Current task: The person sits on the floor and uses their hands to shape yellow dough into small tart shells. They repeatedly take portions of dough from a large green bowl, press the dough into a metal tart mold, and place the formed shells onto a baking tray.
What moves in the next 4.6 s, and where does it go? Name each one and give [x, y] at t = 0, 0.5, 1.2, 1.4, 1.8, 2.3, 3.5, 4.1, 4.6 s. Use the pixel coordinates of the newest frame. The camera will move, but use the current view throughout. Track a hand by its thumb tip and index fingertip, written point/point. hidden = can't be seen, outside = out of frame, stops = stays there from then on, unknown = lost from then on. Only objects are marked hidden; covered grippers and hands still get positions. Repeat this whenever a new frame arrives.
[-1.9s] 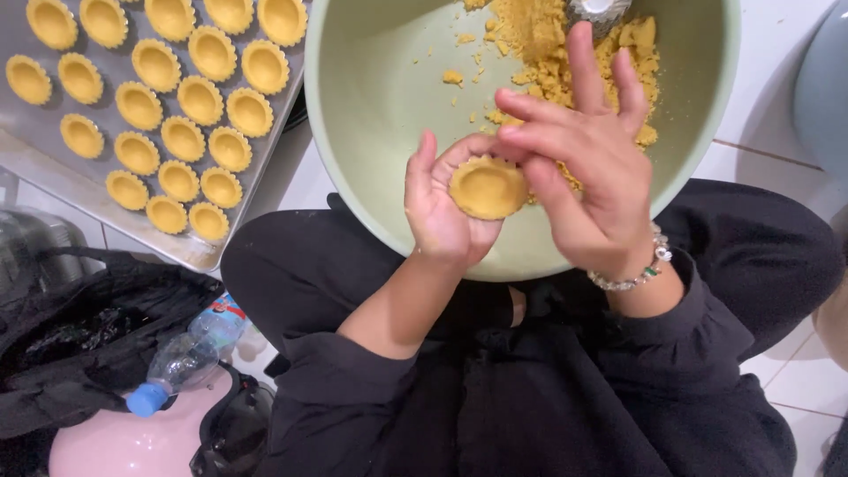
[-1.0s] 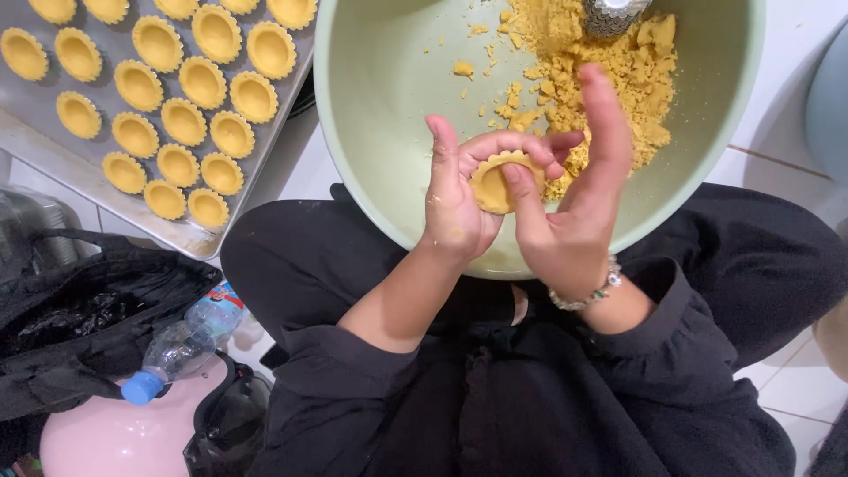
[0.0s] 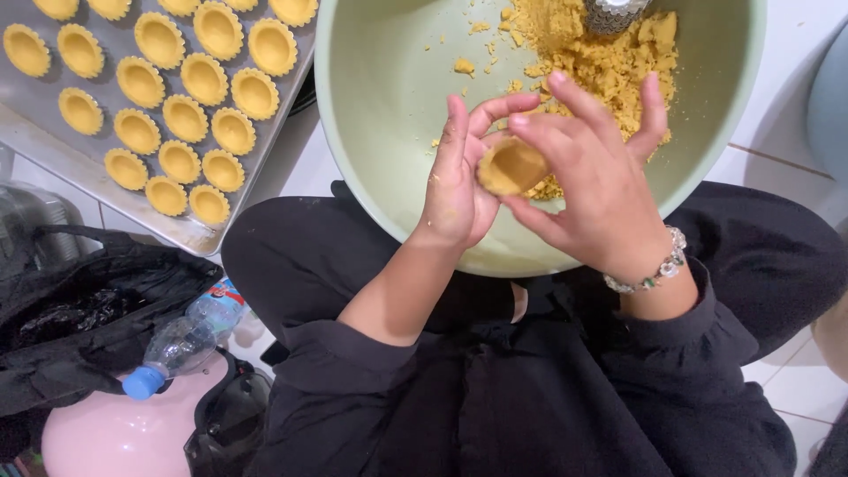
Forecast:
yellow tart shell in fluted mold: [513, 166] [492, 163] [90, 121] [73, 148] [44, 137] outside stops
lump of yellow dough: hidden hidden hidden hidden hidden hidden hidden [499, 104] [516, 136]
left hand: [455, 102]/[531, 104] [470, 107]/[522, 113] [87, 135]/[68, 122] [67, 164]/[56, 153] outside [435, 81]/[432, 48] [380, 39]/[396, 24] [537, 76]/[527, 79] [409, 104]/[441, 73]
right hand: [494, 201]/[515, 122] [730, 96]/[636, 23] [564, 75]/[556, 68] [552, 79]/[543, 75] [543, 89]/[537, 82] [473, 100]/[482, 84] [503, 222]/[490, 207] [582, 137]/[477, 94] [476, 119]/[485, 122]

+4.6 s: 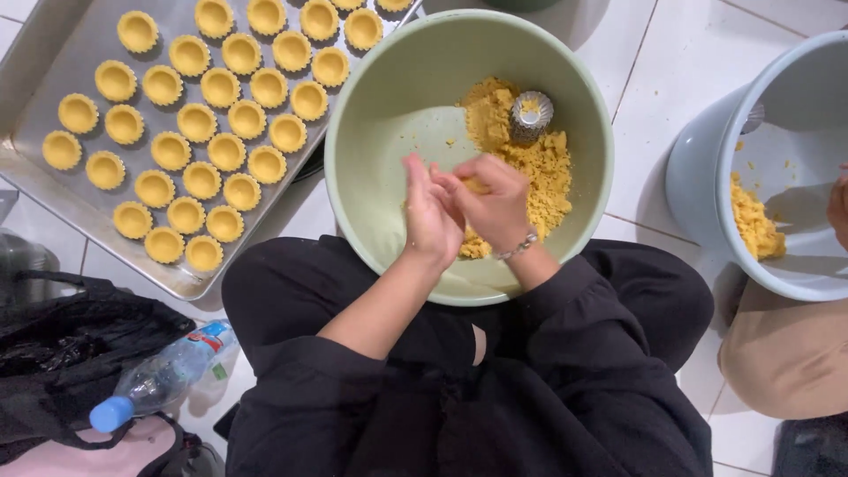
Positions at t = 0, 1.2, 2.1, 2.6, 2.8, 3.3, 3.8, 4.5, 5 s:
fluted metal tart mold: [533, 109] [533, 109] [530, 110] [444, 168] [442, 165] [441, 168] [453, 176] [462, 179] [462, 185]
lump of yellow dough: [470, 186] [455, 198] [490, 192] [509, 189] [482, 158] [439, 166] [452, 172] [461, 173] [461, 179]
left hand: [401, 157]/[418, 149] [439, 176]/[453, 160] [348, 153]/[371, 143] [436, 179]/[438, 142] [430, 161]/[440, 140] [447, 175]/[440, 136] [452, 181]/[446, 163] [452, 183]/[446, 167] [453, 182]/[459, 156]
right hand: [443, 173]/[450, 175] [448, 152]/[452, 118] [523, 129]/[527, 115] [506, 185]/[498, 160] [477, 178]/[501, 131] [458, 188]/[456, 144] [463, 170]/[460, 154] [470, 170]/[467, 155] [462, 175]/[472, 163]

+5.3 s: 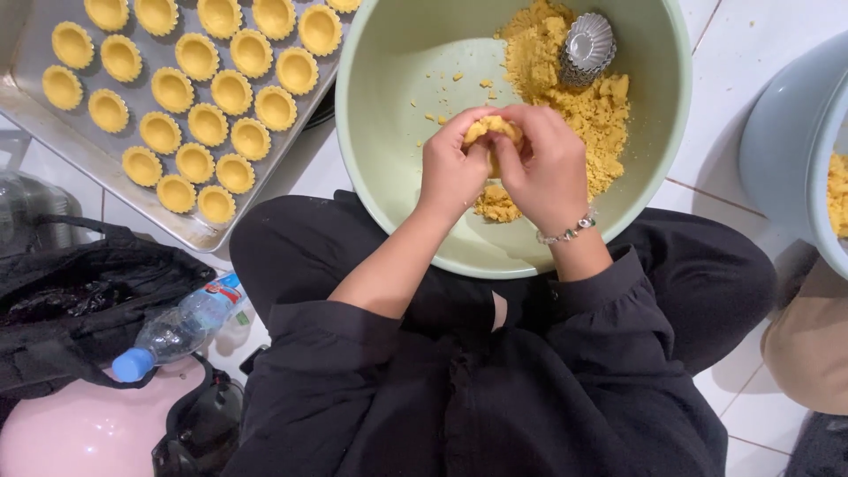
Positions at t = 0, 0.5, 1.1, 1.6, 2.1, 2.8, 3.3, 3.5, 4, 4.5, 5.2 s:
fluted metal tart mold: [492, 140] [498, 137] [496, 140] [501, 142] [497, 150] [466, 146] [471, 146] [483, 147] [485, 146] [489, 143] [487, 139]
lump of yellow dough: [492, 133] [498, 132] [495, 136] [501, 136] [497, 145] [462, 141] [467, 142] [483, 147] [485, 146] [489, 143] [487, 139]
left hand: [482, 135]/[495, 107] [492, 136]/[489, 111] [493, 142]/[498, 113] [488, 148]/[505, 112] [489, 160]/[506, 126] [478, 147]/[486, 130] [491, 141]/[494, 122] [491, 138]/[498, 121] [496, 138]/[497, 120] [505, 141]/[508, 121] [501, 135]/[497, 113]
right hand: [501, 128]/[500, 114] [507, 118]/[512, 109] [510, 125]/[517, 116] [506, 131]/[514, 120] [499, 149]/[510, 129] [471, 236]/[480, 133] [474, 232]/[484, 127] [470, 230]/[478, 121] [468, 227]/[502, 127] [478, 225]/[501, 127] [467, 220]/[494, 120]

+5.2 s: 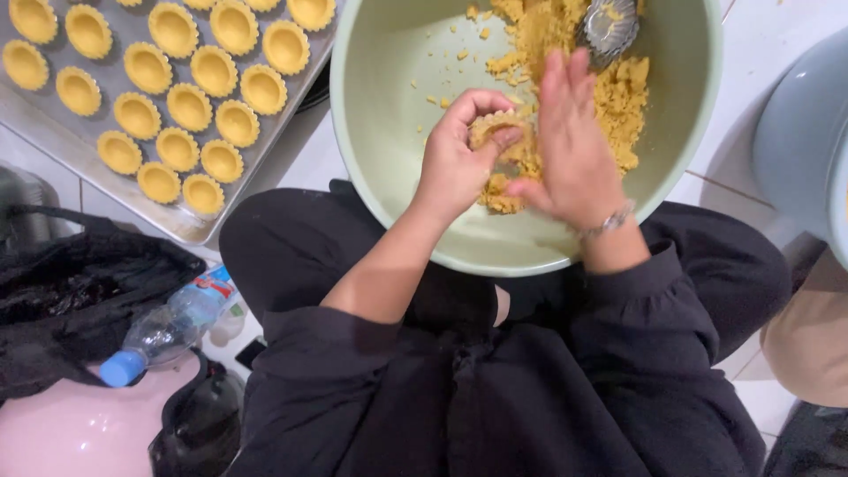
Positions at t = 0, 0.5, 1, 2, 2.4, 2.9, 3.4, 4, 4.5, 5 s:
fluted metal tart mold: [498, 135] [495, 136] [486, 127] [481, 128] [492, 122] [513, 144] [507, 145] [517, 145] stops
lump of yellow dough: [498, 135] [495, 136] [486, 126] [481, 128] [492, 122] [513, 142] [507, 144] [517, 142] [519, 148] [519, 149]
left hand: [514, 130]/[510, 107] [512, 133]/[511, 112] [500, 122]/[497, 105] [491, 113]/[488, 92] [501, 128]/[484, 100] [508, 145]/[519, 96] [500, 153]/[520, 87] [500, 150]/[520, 89] [504, 154]/[529, 97] [502, 163]/[531, 105]
right hand: [476, 223]/[507, 114] [491, 237]/[510, 133] [472, 245]/[502, 132] [460, 263]/[453, 179] [512, 148]/[546, 66] [516, 128]/[523, 119] [512, 136]/[517, 125] [514, 135]/[525, 123] [512, 139]/[529, 131] [517, 143]/[529, 130]

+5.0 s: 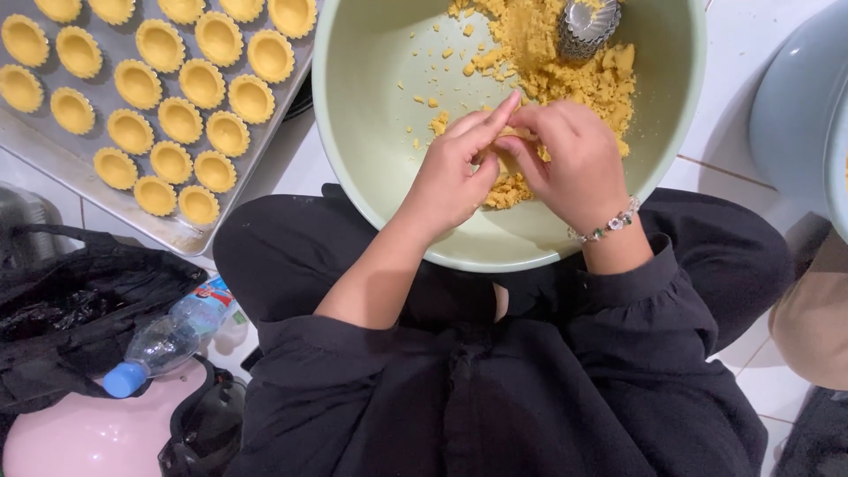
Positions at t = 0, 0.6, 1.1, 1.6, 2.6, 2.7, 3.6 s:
fluted metal tart mold: [505, 143] [493, 150] [510, 187] [524, 184] [515, 194] [521, 180] [497, 180]
lump of yellow dough: [505, 142] [493, 150] [510, 187] [524, 184] [515, 196] [521, 180] [497, 180]
left hand: [489, 157]/[513, 96] [500, 146]/[509, 114] [493, 206]/[530, 120] [509, 168]/[556, 133] [478, 131]/[540, 99] [479, 141]/[544, 123] [447, 104]/[533, 161]
right hand: [502, 136]/[513, 122] [479, 193]/[520, 82] [633, 187]/[625, 73] [573, 236]/[516, 95] [550, 229]/[537, 77] [538, 205]/[533, 84] [484, 154]/[492, 148]

